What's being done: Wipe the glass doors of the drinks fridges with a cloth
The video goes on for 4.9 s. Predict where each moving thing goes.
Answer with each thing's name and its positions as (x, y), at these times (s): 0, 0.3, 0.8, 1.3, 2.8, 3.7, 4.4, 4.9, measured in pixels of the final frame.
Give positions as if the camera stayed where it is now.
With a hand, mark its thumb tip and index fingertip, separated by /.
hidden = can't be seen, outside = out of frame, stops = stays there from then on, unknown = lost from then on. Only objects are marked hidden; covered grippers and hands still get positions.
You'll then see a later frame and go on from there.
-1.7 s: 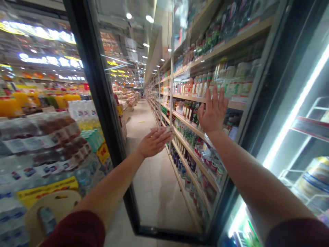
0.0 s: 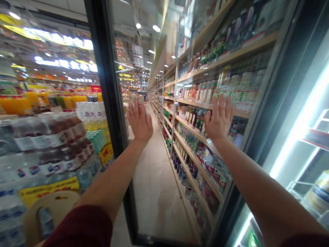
small pale wiping cloth: (136, 104) (182, 126) (164, 105) (170, 102) (229, 45) (174, 37) (204, 53) (191, 90)
black-framed glass fridge door: (179, 122) (181, 121) (178, 122) (167, 111) (167, 107) (164, 113) (165, 114) (167, 113)
left hand: (153, 119)/(147, 104) (179, 140)/(186, 128) (166, 114)/(171, 98) (144, 104)/(144, 87) (155, 109)/(150, 92) unknown
right hand: (208, 113)/(213, 98) (209, 113)/(213, 98) (209, 113)/(215, 98) (158, 116)/(162, 100) (211, 59)/(227, 44) (170, 59)/(175, 39) (191, 77)/(196, 61) (185, 109)/(185, 95)

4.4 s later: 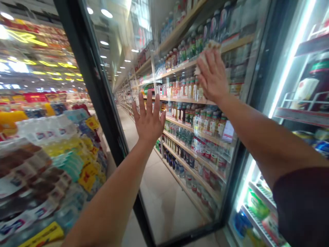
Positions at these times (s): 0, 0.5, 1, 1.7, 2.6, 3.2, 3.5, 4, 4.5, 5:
small pale wiping cloth: (210, 54) (200, 89) (189, 107) (220, 48) (207, 76) (204, 85) (238, 63) (236, 59) (229, 54) (220, 75)
black-framed glass fridge door: (177, 115) (180, 114) (177, 113) (181, 110) (185, 115) (185, 115) (183, 116) (185, 117) (185, 119) (184, 120)
left hand: (166, 113)/(159, 95) (168, 114)/(159, 95) (169, 114)/(161, 94) (168, 114)/(157, 95) (165, 115)/(150, 94) (166, 115)/(151, 94) (170, 115)/(151, 95) (169, 115)/(154, 94) (169, 115)/(159, 95) (168, 114)/(158, 95)
right hand: (199, 77)/(200, 61) (196, 107)/(192, 95) (187, 123)/(181, 110) (204, 69)/(211, 50) (202, 101)/(198, 81) (203, 109)/(197, 92) (222, 84)/(226, 65) (219, 84)/(222, 64) (214, 81)/(213, 62) (208, 100)/(206, 84)

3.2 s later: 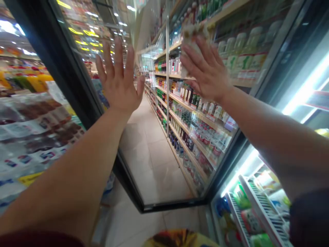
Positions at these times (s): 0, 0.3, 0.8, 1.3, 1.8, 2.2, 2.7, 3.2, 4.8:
small pale wiping cloth: (193, 40) outside outside outside (222, 25) (188, 91) (180, 102) (191, 103) (155, 124)
black-framed glass fridge door: (169, 85) (167, 87) (168, 87) (167, 89) (166, 90) (166, 92) (166, 91) (164, 92) (160, 86)
left hand: (146, 81)/(128, 50) (150, 81)/(130, 53) (147, 80)/(131, 51) (145, 79)/(133, 50) (145, 79)/(134, 51) (143, 80)/(133, 52) (142, 80)/(133, 53) (135, 96)/(120, 71) (134, 141)/(123, 127)
right hand: (190, 79)/(185, 52) (224, 43)/(238, 8) (220, 42)/(232, 6) (210, 35)/(216, 0) (201, 68)/(201, 41) (188, 112)/(180, 98) (183, 119)/(176, 107) (189, 118)/(183, 105) (160, 138)/(148, 131)

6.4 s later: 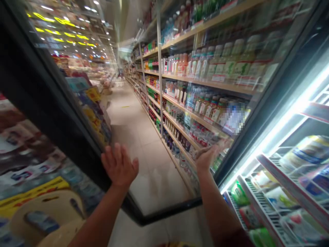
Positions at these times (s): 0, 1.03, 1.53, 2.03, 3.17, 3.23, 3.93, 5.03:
small pale wiping cloth: (212, 148) (148, 153) (124, 145) (129, 149) (120, 153) (137, 164) (132, 155) (152, 141)
black-framed glass fridge door: (163, 93) (158, 95) (170, 94) (168, 94) (166, 93) (166, 92) (173, 96) (170, 97)
left hand: (136, 158)/(124, 148) (154, 161)/(151, 148) (136, 146)/(119, 133) (138, 148)/(119, 135) (145, 161)/(132, 149) (151, 167)/(146, 155) (151, 162)/(144, 153) (169, 151)/(167, 139)
right hand: (212, 149)/(217, 134) (159, 166)/(161, 144) unknown

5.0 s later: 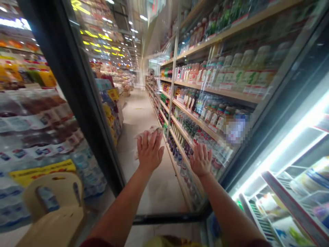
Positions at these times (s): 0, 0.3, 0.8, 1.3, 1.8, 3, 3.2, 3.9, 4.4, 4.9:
small pale wiping cloth: (149, 136) (164, 162) (140, 149) (154, 149) (164, 146) (172, 127) (182, 150) (181, 138) (188, 127) (207, 121)
black-framed glass fridge door: (172, 97) (170, 96) (171, 95) (173, 92) (174, 92) (171, 90) (168, 92) (172, 92) (170, 90) (166, 88)
left hand: (164, 148)/(163, 136) (172, 166)/(176, 158) (149, 154)/(148, 142) (163, 152)/(167, 144) (172, 153)/(176, 143) (142, 141)/(137, 125) (144, 142)/(136, 128) (144, 138)/(136, 125) (144, 137)/(137, 123) (144, 136)/(137, 124)
right hand: (191, 155)/(195, 145) (191, 155)/(193, 145) (191, 154)/(193, 144) (191, 153)/(193, 144) (191, 153)/(193, 144) (160, 140)/(171, 126) (172, 156)/(177, 146) (172, 150)/(177, 140) (178, 140)/(186, 128) (193, 133)/(201, 121)

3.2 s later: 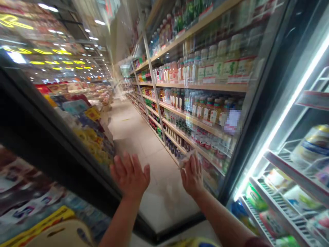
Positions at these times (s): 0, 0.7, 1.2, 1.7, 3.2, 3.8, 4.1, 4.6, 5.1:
small pale wiping cloth: (189, 159) (183, 146) (188, 135) (205, 124) (164, 142) (152, 154) (120, 155) (161, 137) (208, 143)
black-framed glass fridge door: (157, 103) (161, 102) (158, 102) (153, 101) (149, 104) (153, 105) (153, 104) (150, 104) (151, 104)
left hand: (147, 164)/(133, 153) (145, 160)/(132, 150) (145, 158)/(133, 149) (144, 157)/(134, 149) (145, 161)/(134, 153) (130, 183)/(107, 172) (122, 188)/(99, 179) (141, 161)/(130, 152) (142, 161)/(129, 155)
right hand: (180, 168)/(183, 157) (178, 162)/(180, 150) (182, 150)/(186, 136) (195, 139)/(200, 126) (163, 155)/(159, 142) (158, 162)/(147, 151) (131, 173)/(120, 162) (162, 155)/(155, 142) (203, 149)/(209, 137)

